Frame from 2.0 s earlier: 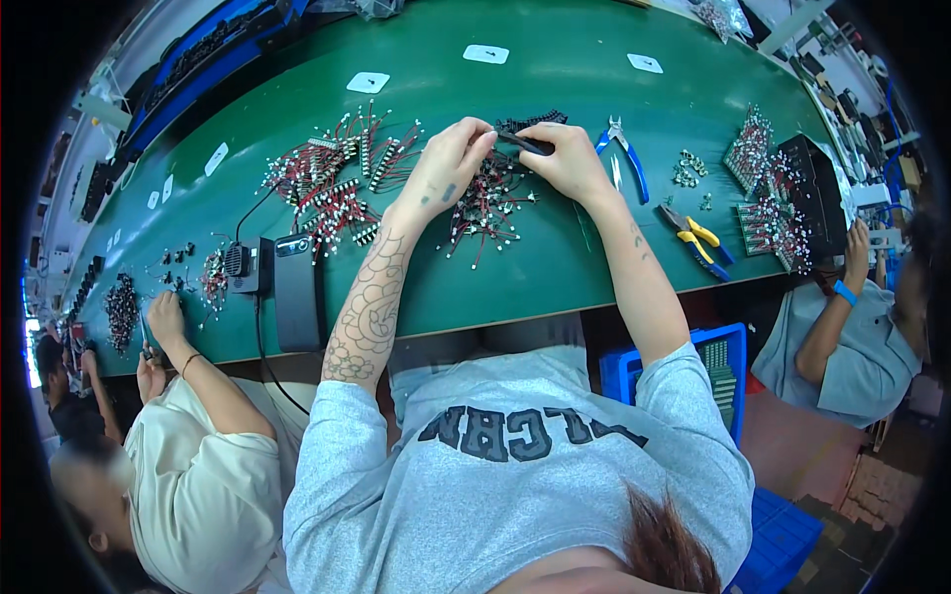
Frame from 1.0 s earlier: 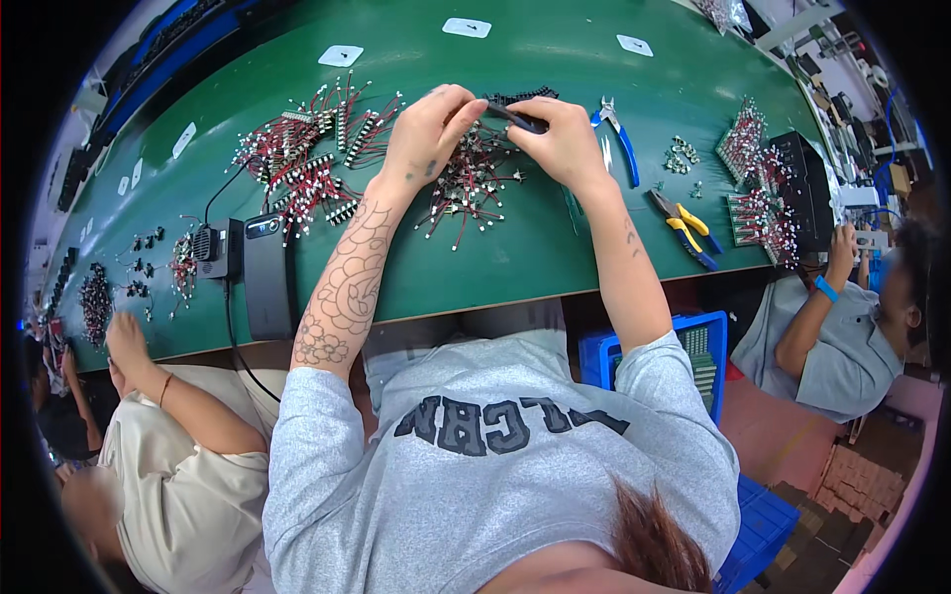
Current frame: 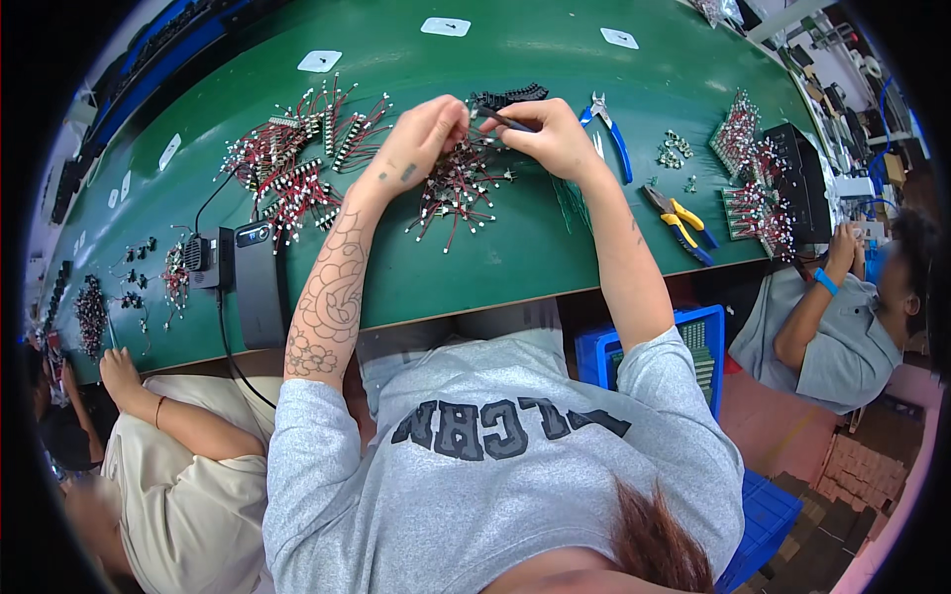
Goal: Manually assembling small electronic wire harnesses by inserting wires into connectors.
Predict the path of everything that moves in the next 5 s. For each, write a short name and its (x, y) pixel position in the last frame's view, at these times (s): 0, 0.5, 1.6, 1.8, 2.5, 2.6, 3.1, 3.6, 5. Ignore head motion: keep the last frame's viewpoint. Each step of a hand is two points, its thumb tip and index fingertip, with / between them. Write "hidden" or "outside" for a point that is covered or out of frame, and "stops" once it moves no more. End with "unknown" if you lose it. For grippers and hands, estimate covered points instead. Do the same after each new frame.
black-handled cutting pliers: (505, 120) (525, 101) (710, 175) (701, 183) (488, 83) (484, 86) (487, 102) (494, 98) (473, 133)
small green circuit board piece: (474, 111) (510, 87) hidden hidden hidden hidden hidden hidden hidden
circuit board strip with red wires: (346, 141) (346, 141) (346, 141) (346, 141) (346, 141) (346, 141) (346, 129) (345, 117) (406, 131)
left hand: (458, 108)/(457, 137) (462, 147)/(463, 134) (461, 136)/(456, 135) (461, 135)/(457, 135) (371, 126)/(358, 115) (370, 120)/(356, 110) (355, 140)/(342, 134) (348, 130)/(346, 113) (417, 117)/(420, 116)
right hand: (505, 137)/(496, 126) (525, 131)/(504, 135) (712, 192)/(720, 199) (706, 196)/(717, 200) (489, 103)/(488, 88) (482, 98)/(481, 78) (487, 111)/(478, 88) (494, 107)/(484, 84) (472, 143)/(464, 123)

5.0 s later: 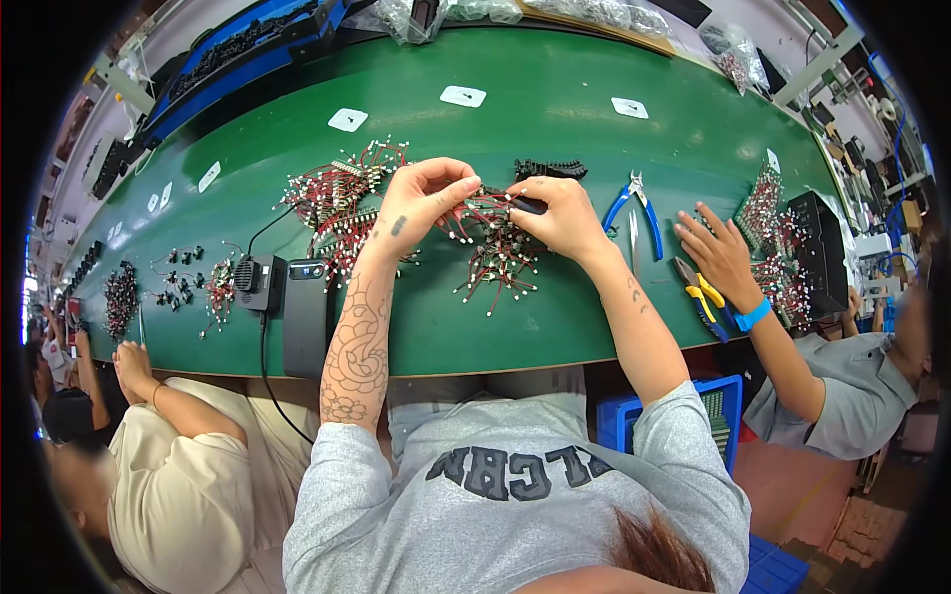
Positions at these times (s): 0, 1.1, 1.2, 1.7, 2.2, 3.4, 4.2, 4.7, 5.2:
black-handled cutting pliers: (522, 203) (528, 198) (528, 199) (546, 196) (532, 197) (530, 198) (539, 193) (531, 201) (538, 195)
left hand: (475, 185)/(477, 184) (483, 194)/(483, 188) (483, 195)/(483, 190) (463, 190)/(470, 186) (477, 194)/(480, 188) (487, 194)/(490, 190) (476, 189)/(481, 183) (487, 200)/(491, 194) (476, 185)/(482, 182)
right hand: (521, 213)/(514, 193) (533, 207)/(522, 187) (533, 209)/(522, 191) (540, 213)/(527, 198) (538, 209)/(523, 185) (538, 207)/(530, 188) (539, 206)/(530, 188) (533, 211)/(525, 195) (541, 208)/(530, 187)

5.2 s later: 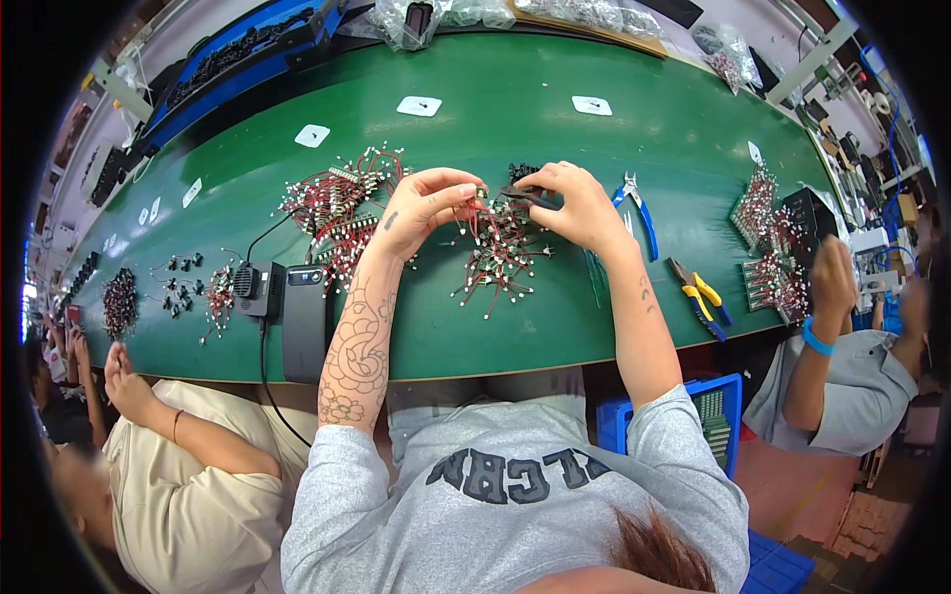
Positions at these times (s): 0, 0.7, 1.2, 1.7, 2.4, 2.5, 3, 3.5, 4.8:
black-handled cutting pliers: (532, 198) (524, 205) (539, 200) (525, 201) (532, 204) (540, 191) (527, 197) (526, 206) (550, 178)
circuit board strip with red wires: (471, 200) (479, 206) (468, 203) (483, 203) (485, 211) (474, 201) (487, 200) (490, 210) (505, 188)
left hand: (471, 189)/(477, 185) (484, 204)/(487, 200) (470, 193)/(478, 187) (481, 200)/(484, 193) (473, 208)/(482, 201) (467, 201)/(477, 194) (480, 199)/(483, 190) (484, 210)/(485, 203) (502, 193)/(505, 184)
right hand: (536, 211)/(525, 190) (528, 213)/(521, 200) (533, 216)/(521, 201) (530, 213)/(518, 188) (527, 222)/(515, 212) (532, 220)/(519, 208) (532, 210)/(515, 186) (527, 222)/(515, 205) (541, 194)/(531, 183)

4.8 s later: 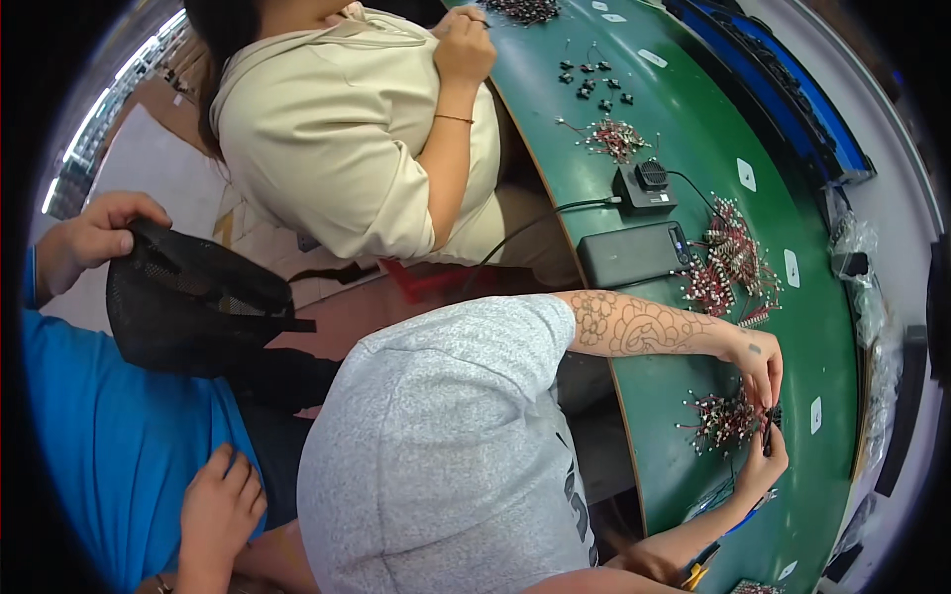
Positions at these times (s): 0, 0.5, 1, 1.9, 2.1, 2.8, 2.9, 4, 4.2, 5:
left hand: (763, 407)/(769, 407) (774, 408)/(778, 409) (776, 394)/(782, 396) (768, 394)/(768, 395) (767, 394)/(769, 393) (762, 394)/(764, 393) (760, 395)/(761, 395) (760, 399)/(767, 397) (762, 392)/(765, 394) (746, 331)/(756, 319)

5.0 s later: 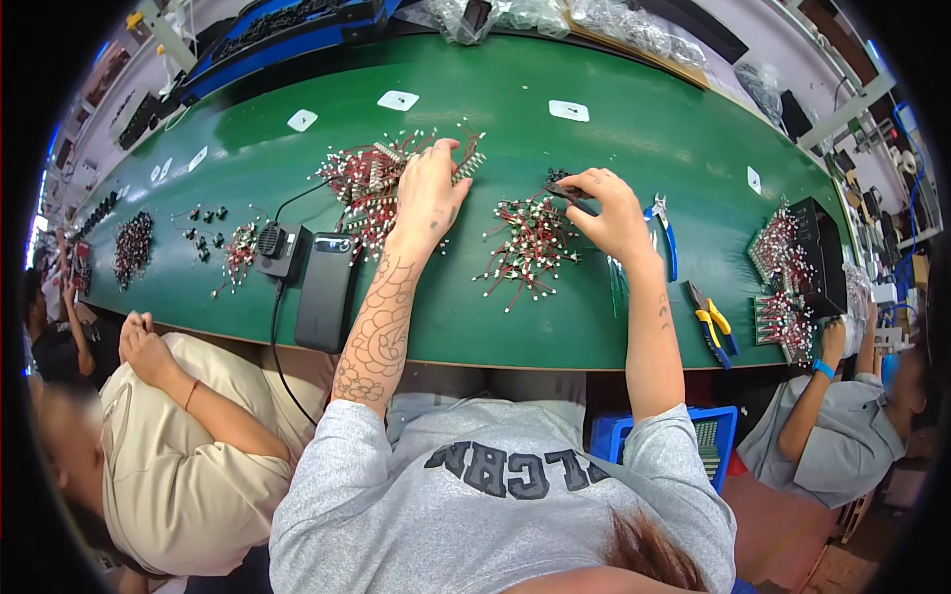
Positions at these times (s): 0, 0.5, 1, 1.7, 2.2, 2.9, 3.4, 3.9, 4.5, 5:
black-handled cutting pliers: (574, 199) (567, 192) (578, 183) (564, 202) (560, 208) (557, 203) (555, 205) (575, 203) (574, 216) (582, 199)
circuit board strip with red wires: (465, 163) (462, 145) (490, 173) (510, 196) (506, 204) (510, 198) (510, 200) (504, 192) (512, 189) (518, 187)
left hand: (460, 180)/(454, 164) (472, 150)/(467, 130) (485, 153)/(513, 149) (516, 186)/(521, 189) (515, 187)/(520, 187) (512, 187)/(518, 184) (513, 191)/(519, 191) (504, 181)/(512, 179) (519, 180)/(524, 177) (518, 182)/(522, 178)
right hand: (576, 208)/(567, 187) (556, 202)/(556, 186) (563, 190)/(562, 177) (558, 212)/(556, 194) (556, 222)/(547, 210) (559, 215)/(551, 195) (556, 219)/(551, 203) (575, 213)/(568, 192) (583, 231)/(576, 216) (582, 212)/(575, 191)

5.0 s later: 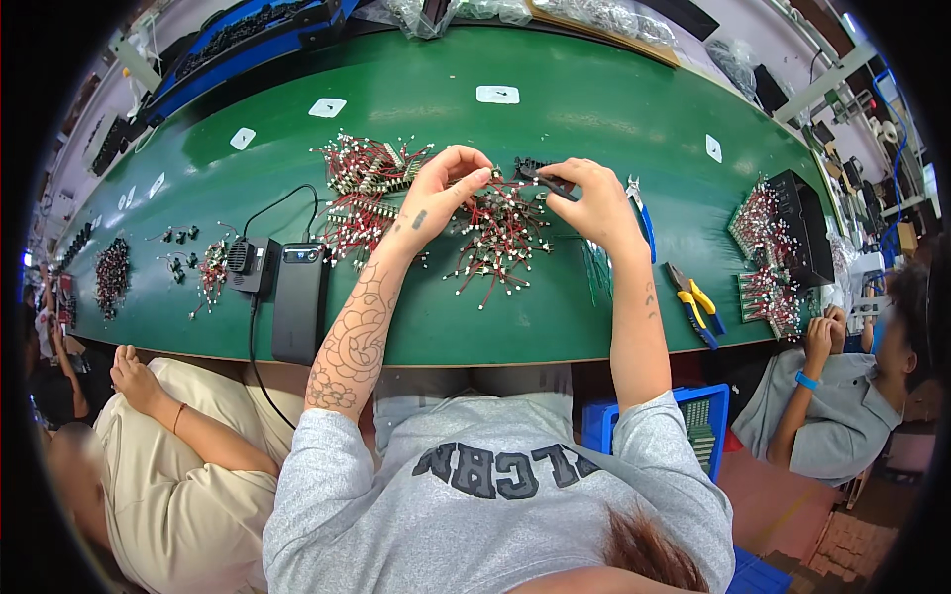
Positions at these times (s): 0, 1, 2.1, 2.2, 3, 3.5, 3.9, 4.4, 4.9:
black-handled cutting pliers: (553, 186) (554, 196) (556, 237) (554, 243) (569, 306) (555, 371) (537, 382) (546, 380) (553, 379)
circuit board strip with red wires: (484, 178) (472, 179) (454, 304) (456, 327) (451, 287) (479, 359) (473, 374) (478, 377) (485, 380)
left hand: (485, 174)/(489, 169) (476, 176)/(484, 171) (451, 305)/(453, 290) (454, 326)/(455, 314) (460, 288)/(462, 276) (466, 365)/(470, 348) (484, 375)/(486, 360) (490, 380)/(492, 364) (497, 387)/(499, 372)
right hand: (553, 199)/(545, 178) (553, 204)/(543, 184) (569, 249)/(575, 246) (570, 254)/(571, 265) (561, 313)/(533, 323) (550, 385)/(531, 356) (543, 400)/(519, 368) (556, 395)/(531, 358) (569, 389)/(543, 353)

